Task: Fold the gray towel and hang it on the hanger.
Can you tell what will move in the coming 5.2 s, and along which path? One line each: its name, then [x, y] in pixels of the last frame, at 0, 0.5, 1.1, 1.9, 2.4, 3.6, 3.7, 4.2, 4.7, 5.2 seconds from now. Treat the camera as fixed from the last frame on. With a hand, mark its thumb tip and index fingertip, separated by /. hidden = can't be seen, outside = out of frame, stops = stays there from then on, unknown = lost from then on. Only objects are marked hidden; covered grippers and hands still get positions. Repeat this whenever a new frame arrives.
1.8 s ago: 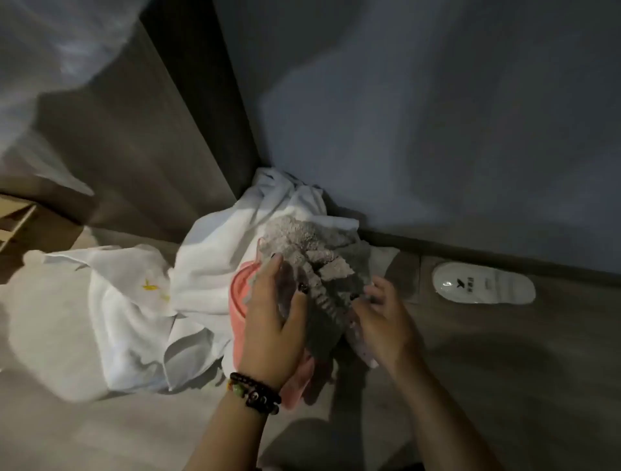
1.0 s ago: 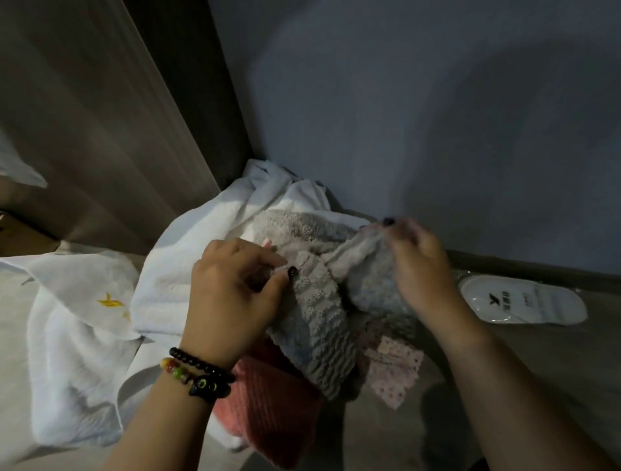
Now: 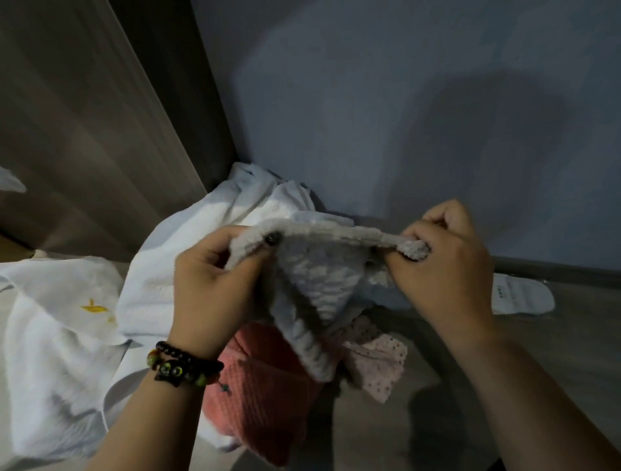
gray textured towel: [364, 257] [425, 323] hidden hidden hidden hidden hidden hidden hidden hidden
left hand: [274, 238]/[272, 238] [273, 271]/[268, 263] unknown
right hand: [391, 246]/[405, 251] [403, 257]/[399, 261] unknown

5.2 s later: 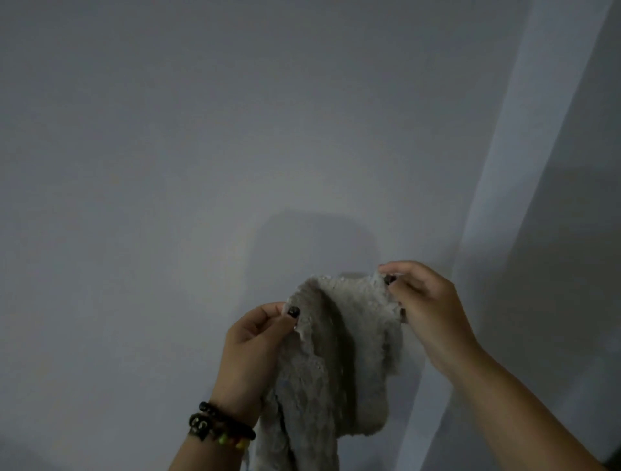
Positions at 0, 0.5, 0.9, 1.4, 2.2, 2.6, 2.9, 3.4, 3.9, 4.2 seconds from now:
gray textured towel: [354, 350] [319, 371] [304, 367] [275, 396] [324, 335] [354, 263] [382, 271] [449, 146] [451, 91] [407, 71]
gray textured towel: [286, 413] [271, 421] [247, 417] [215, 447] [220, 378] [259, 331] [289, 306] [356, 194] [351, 136] [311, 108]
left hand: [294, 316]/[301, 319] [304, 308]/[315, 309] [300, 296]/[308, 299] [273, 316]/[284, 320] [263, 257]/[267, 270] [295, 194]/[299, 207] [308, 168]/[315, 194] [422, 28]/[414, 26] outside outside
right hand: [392, 282]/[378, 272] [339, 314]/[313, 290] [332, 295]/[331, 276] [312, 321]/[294, 293] [350, 276]/[382, 272] [385, 220]/[411, 214] [407, 187]/[477, 188] [537, 49]/[517, 51] outside outside

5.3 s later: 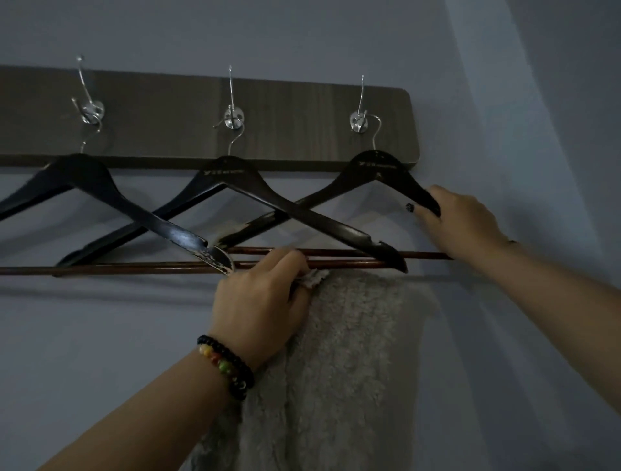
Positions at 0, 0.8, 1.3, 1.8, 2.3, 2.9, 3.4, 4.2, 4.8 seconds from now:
gray textured towel: [347, 369] [292, 373] [327, 372] [367, 417] [432, 462] [475, 384] [401, 269] [459, 295] [467, 289]
gray textured towel: [247, 422] [189, 439] [239, 433] outside outside [390, 444] [325, 407] [373, 431] [440, 434]
dark wooden hanger: [374, 185] [404, 117] [360, 181] [367, 189] [362, 188] [362, 188] [362, 189] [369, 180] [369, 180]
left hand: [309, 277]/[305, 275] [252, 296]/[250, 291] [290, 294]/[291, 289] [327, 295]/[312, 296] [396, 311]/[382, 314] [436, 261]/[423, 261] [375, 260]/[365, 255] [386, 252]/[385, 234] [431, 250]/[435, 255]
right hand: [413, 204]/[429, 215] [438, 151]/[446, 168] [402, 199]/[413, 208] [431, 195]/[437, 177] [443, 360]/[443, 339] [495, 274]/[493, 295] [457, 205]/[441, 204] [430, 219]/[446, 234] [449, 241]/[443, 247]

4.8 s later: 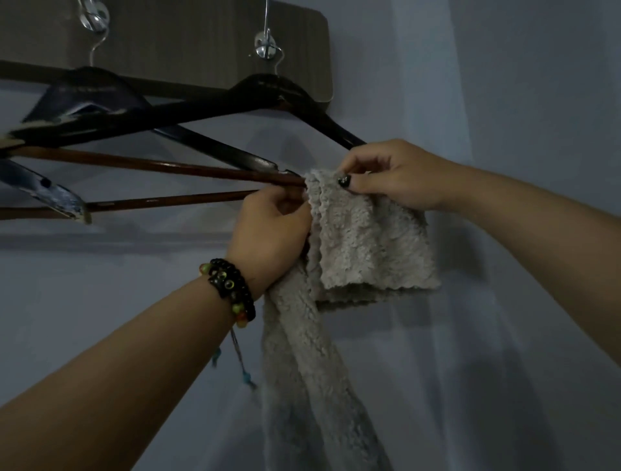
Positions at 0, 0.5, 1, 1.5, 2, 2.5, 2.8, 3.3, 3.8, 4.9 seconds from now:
gray textured towel: [371, 238] [365, 244] [358, 248] [346, 253] [343, 249] [325, 250] [329, 269] stops
gray textured towel: [310, 369] [255, 373] [266, 366] [262, 384] [239, 385] [284, 439] outside outside outside hidden
left hand: [320, 192]/[326, 198] [292, 199]/[292, 220] [317, 173]/[304, 200] [292, 192]/[287, 215] [316, 189]/[310, 180] [278, 211]/[265, 213] [288, 331]/[281, 338] outside outside unknown
right hand: [343, 184]/[336, 190] [328, 196]/[339, 196] [330, 197]/[339, 197] [333, 187]/[357, 210] [339, 233]/[348, 199] [379, 267]/[372, 253] [308, 451]/[295, 441] outside outside unknown

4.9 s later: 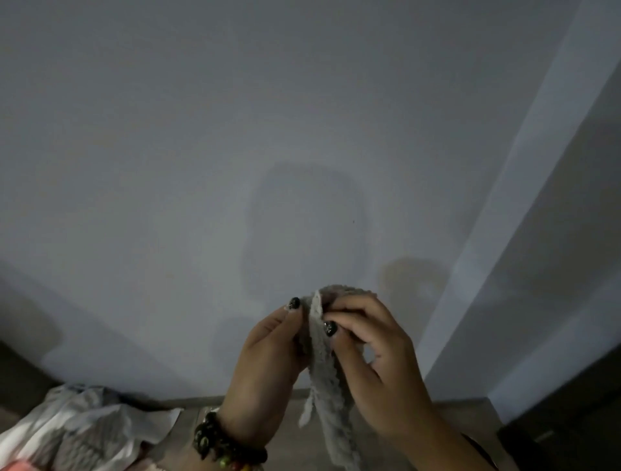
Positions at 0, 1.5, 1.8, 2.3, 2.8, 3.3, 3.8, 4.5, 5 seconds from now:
gray textured towel: [330, 374] [425, 340] [397, 327] [392, 312] [421, 312] [395, 341] [362, 212] outside outside
left hand: [298, 306]/[334, 309] [401, 284]/[413, 269] [362, 281]/[380, 261] [344, 264]/[360, 259] [351, 268]/[365, 278] [353, 246]/[351, 246] [330, 131]/[329, 142] outside outside
right hand: [333, 322]/[316, 314] [407, 276]/[410, 273] [402, 279]/[410, 283] [430, 283]/[449, 292] [455, 260]/[459, 238] [416, 292]/[447, 316] [392, 198]/[406, 158] outside outside

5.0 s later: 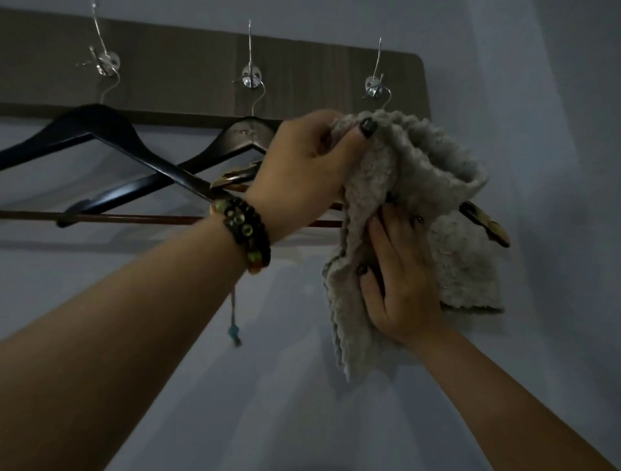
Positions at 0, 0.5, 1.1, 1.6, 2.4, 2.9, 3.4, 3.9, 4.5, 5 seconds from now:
gray textured towel: [466, 264] [466, 264] [466, 264] [466, 264] [466, 264] [441, 266] [467, 262] [490, 257] [485, 256] [494, 257]
gray textured towel: [388, 218] [361, 227] [391, 252] [382, 236] [337, 241] [344, 248] [357, 252] [365, 254] [381, 255] [368, 255]
dark wooden hanger: [378, 151] [376, 155] [372, 137] [369, 147] stops
left hand: [362, 128]/[363, 147] [287, 182]/[282, 171] [224, 131]/[277, 138] [338, 213]/[352, 217] [301, 211]/[315, 234] [323, 250]/[319, 253] [336, 259]/[330, 263] [342, 260]/[339, 265] [371, 265]/[345, 275] [358, 252]/[338, 245]
right hand: [366, 257]/[376, 209] [341, 230]/[356, 189] [369, 168]/[394, 206] [372, 156]/[376, 179] [374, 258]/[378, 248] [452, 274]/[447, 290] [461, 267]/[465, 272] [493, 274]/[503, 275] [464, 287]/[464, 316] [387, 236]/[390, 211]

